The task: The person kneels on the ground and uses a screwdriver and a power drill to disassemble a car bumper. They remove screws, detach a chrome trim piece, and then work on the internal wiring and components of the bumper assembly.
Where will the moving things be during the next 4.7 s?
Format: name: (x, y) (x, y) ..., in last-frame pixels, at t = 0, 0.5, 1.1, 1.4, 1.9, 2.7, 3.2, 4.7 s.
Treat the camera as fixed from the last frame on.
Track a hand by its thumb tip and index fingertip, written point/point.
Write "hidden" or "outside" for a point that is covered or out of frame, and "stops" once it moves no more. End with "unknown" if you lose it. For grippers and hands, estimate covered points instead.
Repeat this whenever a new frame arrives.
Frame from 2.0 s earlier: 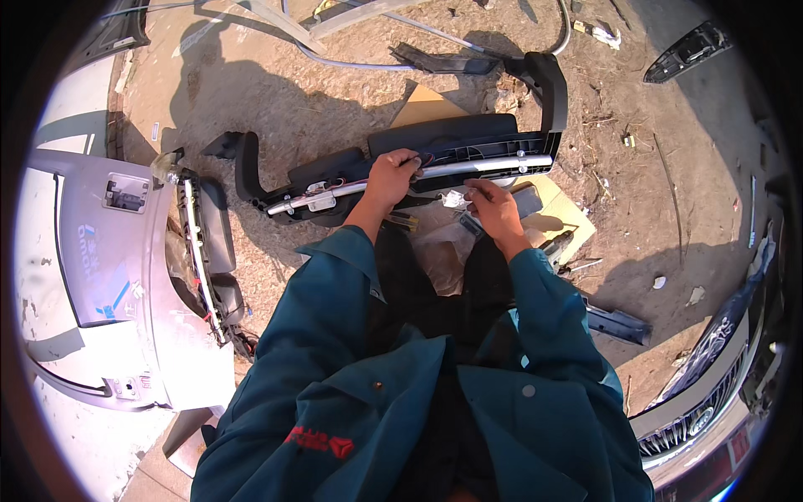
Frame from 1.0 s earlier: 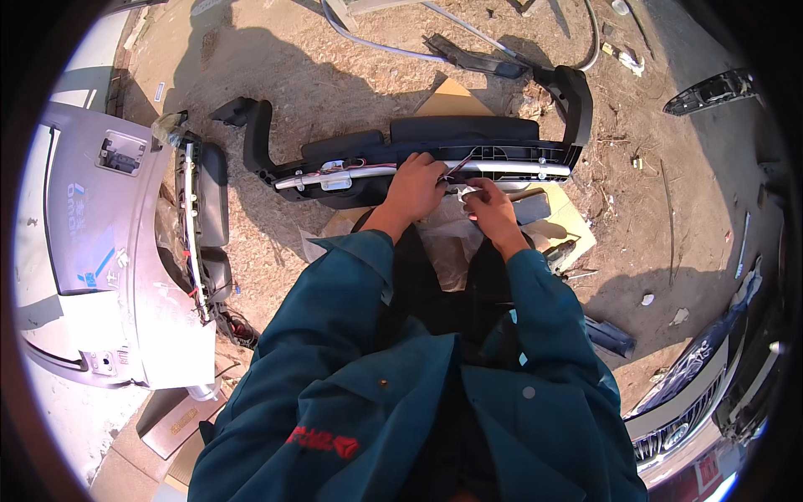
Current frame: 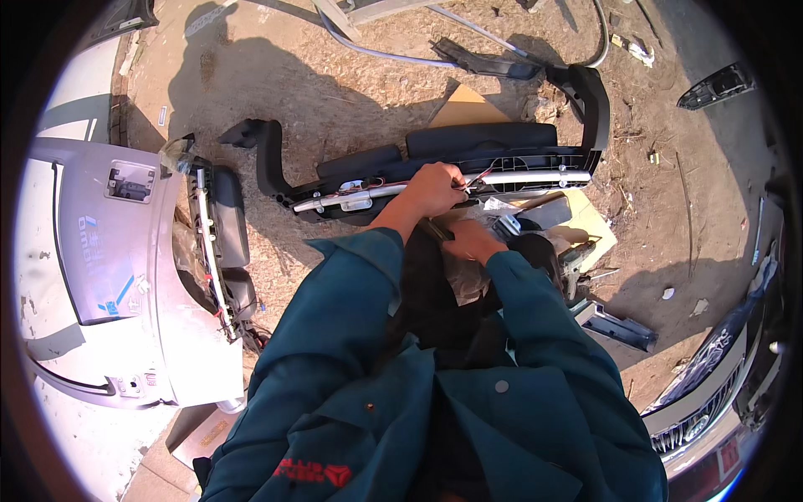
yellow utility knife: (435, 230) (520, 223) (491, 209) (483, 198) (506, 170) (498, 174) (505, 203) (511, 206)
thin wires with black connector: (465, 187) (469, 191) (470, 189) (472, 190) (475, 193) (470, 194) (471, 201) (482, 221)
left hand: (464, 196)/(459, 184) (464, 200)/(460, 192) (467, 196)/(460, 193) (469, 197)/(461, 194) (471, 200)/(465, 199) (457, 201)/(470, 186) (456, 192)/(463, 183) (469, 234)/(489, 197)
right hand: (448, 240)/(452, 232) (519, 232)/(518, 215) (496, 215)/(508, 204) (494, 204)/(509, 191) (521, 174)/(542, 167) (480, 185)/(484, 189) (485, 216)/(487, 209) (490, 211)/(489, 204)

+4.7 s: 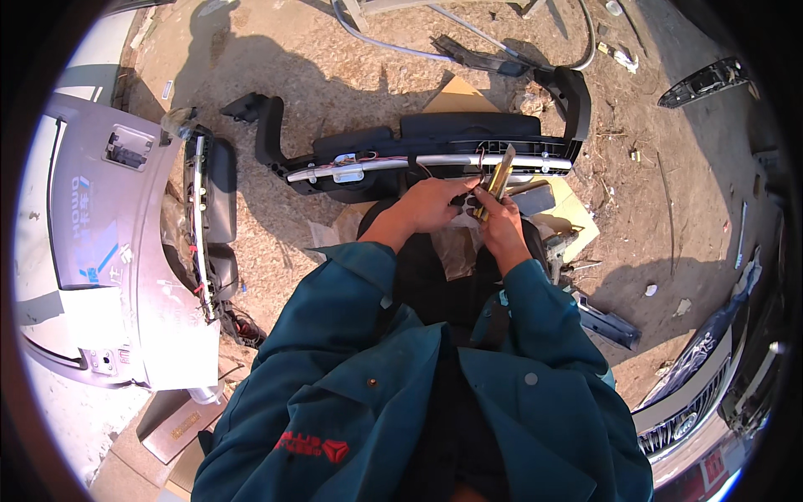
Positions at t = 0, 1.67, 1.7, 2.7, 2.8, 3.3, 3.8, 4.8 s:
yellow utility knife: (498, 179) (458, 232) (456, 236) (454, 254) stops
thin wires with black connector: (469, 198) (436, 181) (437, 180) (442, 196) (442, 196) (444, 198) (437, 193) (434, 197)
left hand: (457, 210)/(477, 176) (431, 186)/(433, 184) (429, 184)/(432, 185) (436, 201)/(439, 196) (435, 200)/(436, 195) (437, 204)/(436, 197) (434, 202)/(427, 197) (433, 205)/(424, 203)
right hand: (477, 189)/(476, 184) (452, 230)/(448, 237) (446, 237)/(444, 244) (449, 199)/(449, 186) (448, 198)/(448, 188) (453, 200)/(449, 190) (446, 194)/(442, 184) (443, 196)/(439, 185)

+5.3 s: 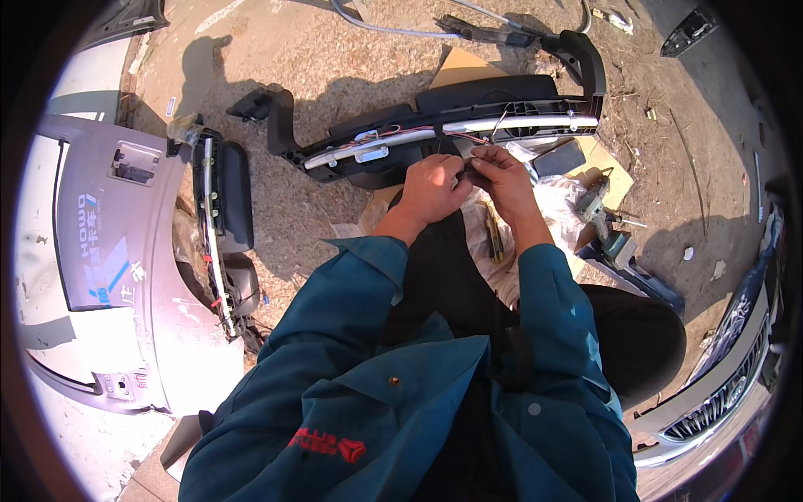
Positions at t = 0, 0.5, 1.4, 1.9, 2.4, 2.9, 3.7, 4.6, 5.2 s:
thin wires with black connector: (468, 167) (466, 169) (484, 153) (474, 152) stops
left hand: (465, 178)/(460, 172) (457, 184)/(456, 175) (446, 170)/(435, 164) (470, 165)/(466, 147) (472, 166)/(465, 155) (472, 169)/(463, 161) (467, 172)/(458, 170) stops
right hand: (475, 160)/(472, 153) (481, 160)/(482, 155) (491, 149)/(479, 149) (485, 140)/(481, 146) (485, 141)/(485, 147) (482, 143)/(483, 148) (477, 146)/(475, 150) stops

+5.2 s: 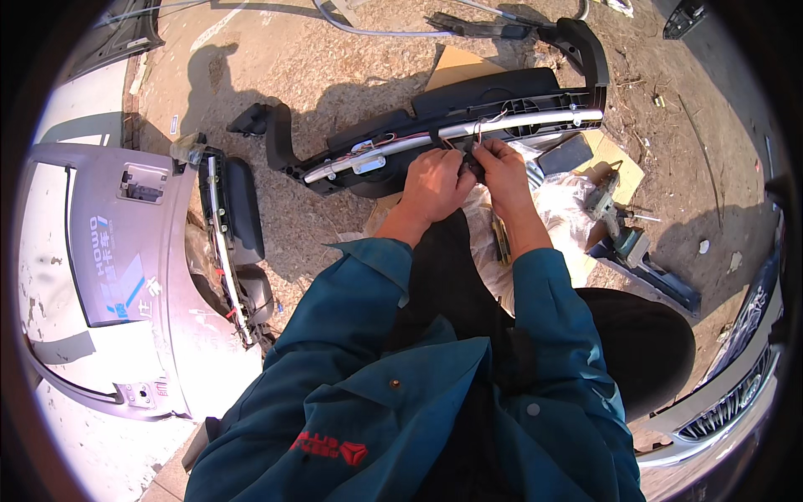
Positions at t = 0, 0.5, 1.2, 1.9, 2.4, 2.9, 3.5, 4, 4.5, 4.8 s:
left hand: (469, 172)/(455, 170) (466, 172)/(454, 176) (463, 177)/(454, 177) (464, 169)/(459, 176) (466, 171)/(462, 172) (465, 174)/(469, 170) (475, 177)/(465, 185) (470, 177)/(462, 180) stops
right hand: (473, 143)/(472, 152) (472, 147)/(469, 154) (474, 151)/(471, 154) (471, 154)/(467, 154) (468, 154)/(466, 155) (469, 156)/(468, 158) (475, 157)/(475, 161) (481, 155)/(477, 154) (473, 159)/(474, 169) (471, 159)/(468, 171)

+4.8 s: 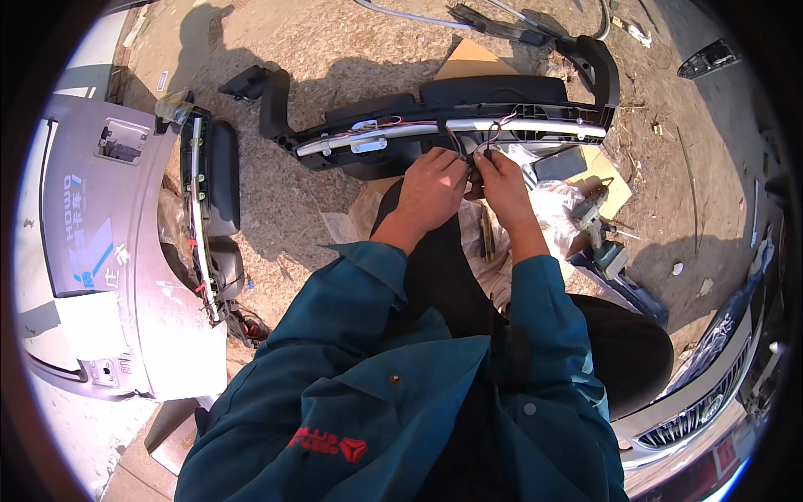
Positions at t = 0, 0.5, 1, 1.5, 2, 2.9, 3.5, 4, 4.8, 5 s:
thin wires with black connector: (473, 167) (471, 171) (507, 150) (511, 152) (508, 153) (506, 167) (519, 163) (497, 183) hidden hidden
black mirror assembly with metal tube and plastic-wrapped end: (207, 208) (207, 208) (207, 208) (207, 208) (207, 208) (207, 208) (207, 208) (207, 208) (212, 199) (219, 188)
left hand: (464, 177)/(462, 172) (464, 180)/(460, 175) (501, 169)/(489, 166) (502, 165)/(490, 170) (500, 169)/(491, 172) (490, 179)/(486, 172) (355, 252)/(354, 243) (406, 201)/(410, 187) (224, 298)/(206, 294) (222, 289)/(203, 283)
right hand: (476, 155)/(469, 166) (471, 157)/(468, 165) (514, 143)/(501, 145) (511, 142)/(499, 144) (509, 143)/(497, 147) (506, 151)/(502, 164) (528, 143)/(511, 157) (498, 175)/(492, 170) (493, 220)/(502, 204) (493, 233)/(501, 211)

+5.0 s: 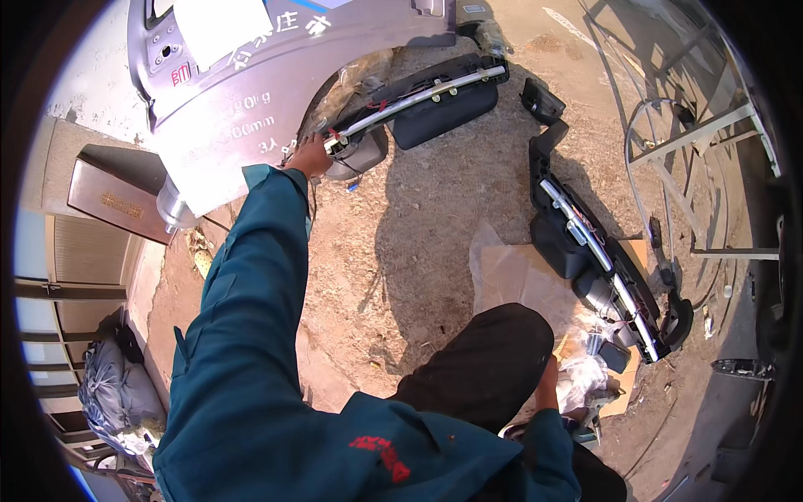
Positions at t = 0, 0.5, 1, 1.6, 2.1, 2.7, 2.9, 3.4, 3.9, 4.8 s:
black mirror assembly with metal tube and plastic-wrapped end: (417, 110) (415, 111) (415, 119) (402, 197) (414, 247) (414, 250) (418, 247) (411, 250) stops
left hand: (322, 159)/(313, 135) (347, 156)/(335, 134) (365, 177)/(349, 152) (366, 276)/(346, 256) (375, 327)/(356, 312) (391, 282)/(382, 271) (391, 273)/(386, 267) (401, 274)/(394, 265) (413, 273)/(406, 270) (407, 275)/(408, 265)
right hand: (529, 358)/(544, 350) (524, 377)/(529, 370) (531, 360)/(532, 357) (524, 350)/(527, 347) (534, 346)/(531, 345) (540, 340)/(535, 340) (547, 333)/(540, 332) (564, 279)/(560, 270) (446, 286)/(451, 274) (420, 268)/(415, 259)

